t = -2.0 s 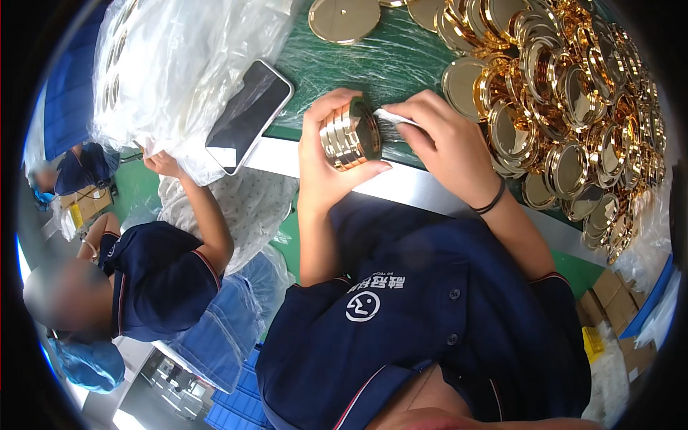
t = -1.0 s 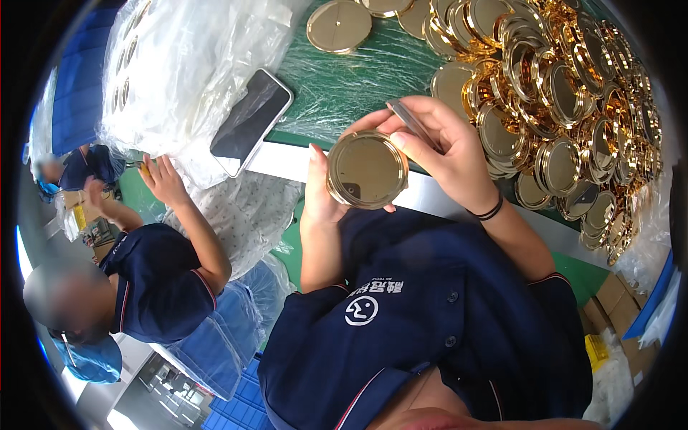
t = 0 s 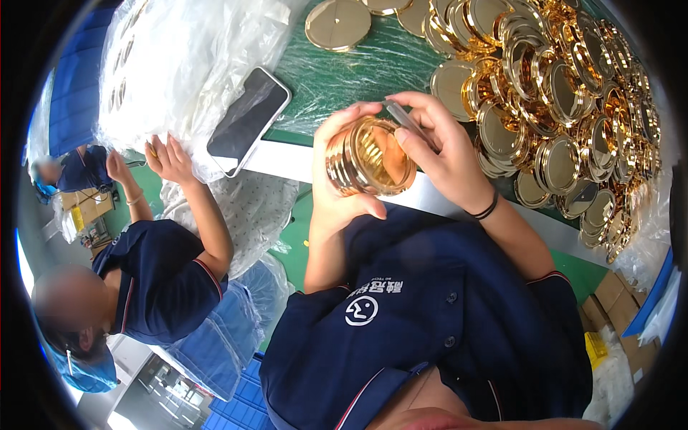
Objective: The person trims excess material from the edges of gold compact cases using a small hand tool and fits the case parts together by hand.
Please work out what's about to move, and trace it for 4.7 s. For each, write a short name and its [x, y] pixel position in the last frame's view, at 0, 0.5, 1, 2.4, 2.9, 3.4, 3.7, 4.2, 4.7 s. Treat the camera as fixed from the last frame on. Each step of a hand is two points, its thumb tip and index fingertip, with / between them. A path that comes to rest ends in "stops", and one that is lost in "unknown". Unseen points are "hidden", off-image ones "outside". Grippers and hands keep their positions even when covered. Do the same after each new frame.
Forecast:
stack of gold compact cases: [371, 157] [353, 137] stops
small metal trimming tool: [410, 125] [405, 117] [392, 120] [389, 128] stops
left hand: [387, 227]/[350, 104] [402, 179]/[335, 91] [384, 164]/[346, 100] [387, 165]/[349, 106] [385, 164]/[346, 104] [385, 165]/[344, 105] [384, 163]/[343, 103] stops
right hand: [398, 137]/[394, 106] [403, 126]/[398, 103] [400, 130]/[391, 118] [404, 138]/[391, 127] stops

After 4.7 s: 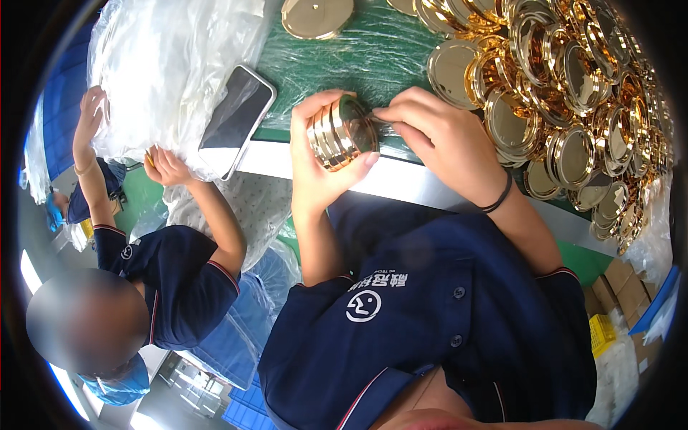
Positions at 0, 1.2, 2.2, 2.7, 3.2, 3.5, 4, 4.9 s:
stack of gold compact cases: [342, 132] [340, 123] [357, 121] [350, 114] [358, 117] [357, 114] [359, 36] [447, 16]
small metal trimming tool: [384, 119] [392, 99] [70, 289] [61, 114] [104, 57] [99, 68] outside [511, 22]
left hand: [379, 155]/[331, 95] [370, 143]/[334, 94] [387, 139]/[355, 84] [384, 134]/[345, 80] [394, 138]/[353, 81] [393, 135]/[352, 79] [311, 9]/outside outside
right hand: [399, 129]/[389, 118] [406, 105]/[392, 86] [84, 282]/[59, 295] [74, 128]/[58, 105] [116, 71]/[98, 48] [111, 75]/[90, 62] outside [495, 31]/[490, 12]

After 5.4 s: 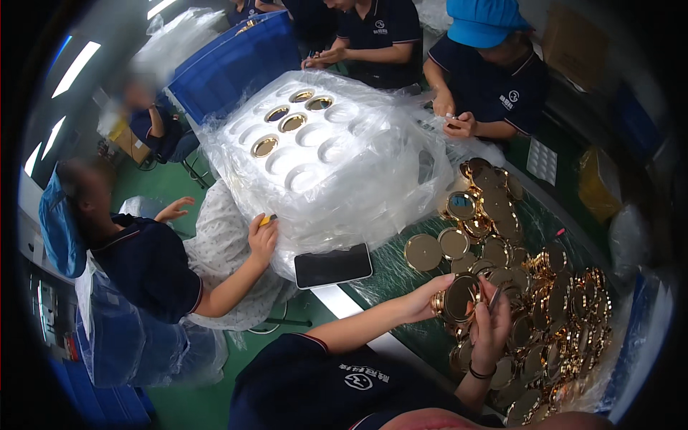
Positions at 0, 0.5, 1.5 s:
stack of gold compact cases: [456, 298] [433, 318] [408, 314]
small metal trimming tool: [496, 299] [472, 304] [456, 310]
left hand: [450, 273]/[475, 283] [422, 297]/[449, 303] [393, 318]/[421, 282]
right hand: [482, 305]/[488, 284] [461, 305]/[464, 289] [447, 312]/[447, 298]

